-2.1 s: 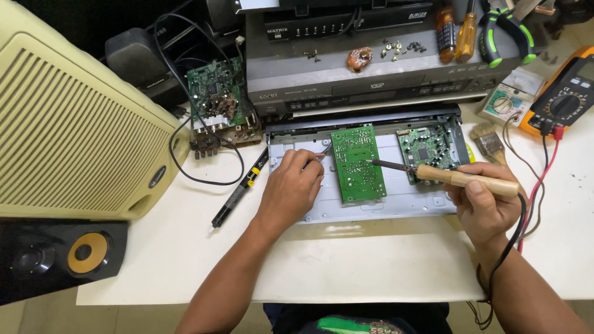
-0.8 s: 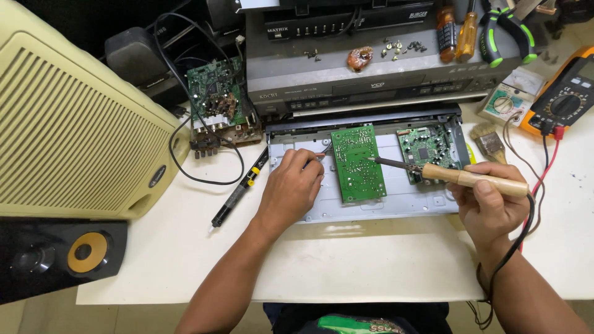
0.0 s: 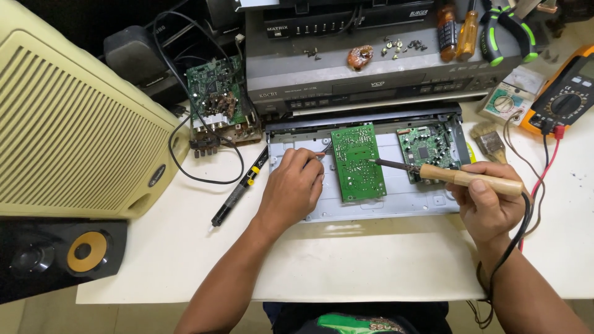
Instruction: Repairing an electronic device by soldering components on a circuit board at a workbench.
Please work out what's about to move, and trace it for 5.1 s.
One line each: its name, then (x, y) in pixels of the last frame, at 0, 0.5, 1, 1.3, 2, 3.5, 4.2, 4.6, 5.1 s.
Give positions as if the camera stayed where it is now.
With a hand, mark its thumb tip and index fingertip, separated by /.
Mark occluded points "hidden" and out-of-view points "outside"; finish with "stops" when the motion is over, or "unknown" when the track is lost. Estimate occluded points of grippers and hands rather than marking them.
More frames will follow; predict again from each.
right hand: (476, 181)/(469, 171) (477, 181)/(468, 171) (487, 185)/(479, 171) (483, 184)/(475, 171) (480, 184)/(474, 170) (486, 184)/(481, 170) stops

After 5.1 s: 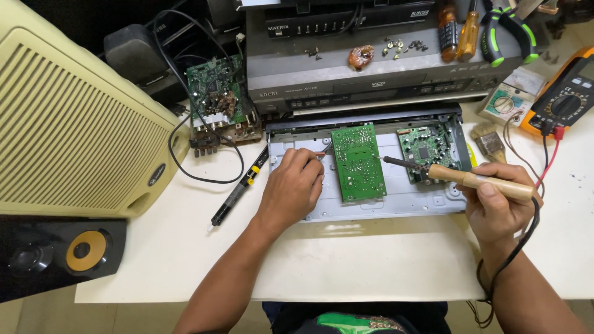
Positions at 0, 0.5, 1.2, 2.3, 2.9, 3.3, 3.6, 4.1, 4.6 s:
small blue spool of solder wire: hidden (328, 168) (355, 133) hidden hidden hidden hidden hidden hidden
left hand: (318, 174)/(318, 173) (322, 174)/(323, 168) (337, 146)/(350, 148) (344, 148)/(352, 152) (344, 147)/(352, 152) stops

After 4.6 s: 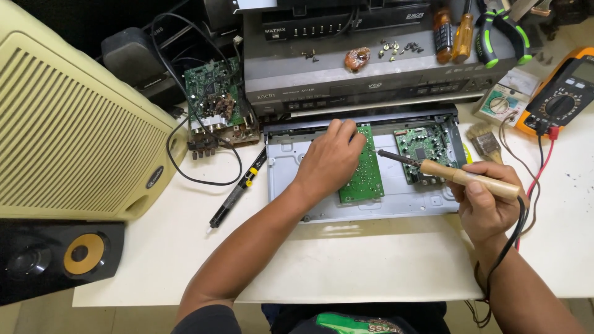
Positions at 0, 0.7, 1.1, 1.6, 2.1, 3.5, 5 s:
soldering iron with wooden handle: (446, 173) (446, 173) (446, 174) (448, 170) (435, 166) stops
left hand: (343, 146)/(349, 149) (341, 147)/(350, 151) (342, 146)/(350, 148) (327, 133)/(324, 129) (335, 141)/(330, 136) (335, 140)/(333, 140) (333, 136)/(336, 136)
right hand: (474, 182)/(469, 169) (474, 183)/(469, 169) (474, 182)/(469, 169) (476, 182)/(471, 168) (460, 180)/(457, 163) stops

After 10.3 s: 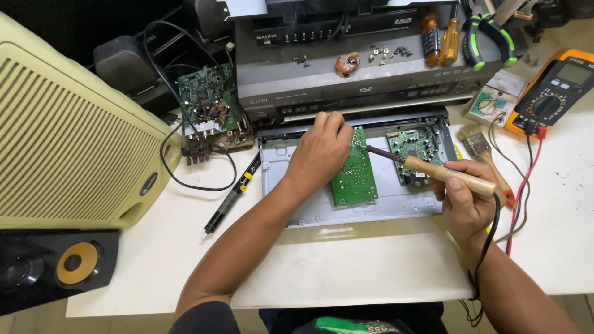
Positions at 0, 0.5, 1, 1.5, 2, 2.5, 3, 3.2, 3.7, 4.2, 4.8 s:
soldering iron with wooden handle: (428, 169) (427, 169) (432, 167) (431, 169) (412, 171) (414, 165) (413, 166) (412, 167) stops
small blue spool of solder wire: hidden hidden (329, 121) (320, 130) hidden hidden hidden hidden hidden hidden hidden
left hand: (333, 140)/(339, 139) (334, 140)/(339, 140) (340, 133)/(336, 130) (323, 122)/(320, 124) (328, 137)/(324, 139) (328, 137)/(326, 137) (330, 134)/(326, 135) (329, 135)/(326, 137) stops
right hand: (454, 179)/(450, 167) (454, 179)/(450, 166) (458, 178)/(454, 166) (461, 179)/(455, 166) (436, 183)/(433, 167) (439, 178)/(435, 162) (439, 180)/(434, 164) (437, 181)/(432, 165) (428, 178)/(425, 162) stops

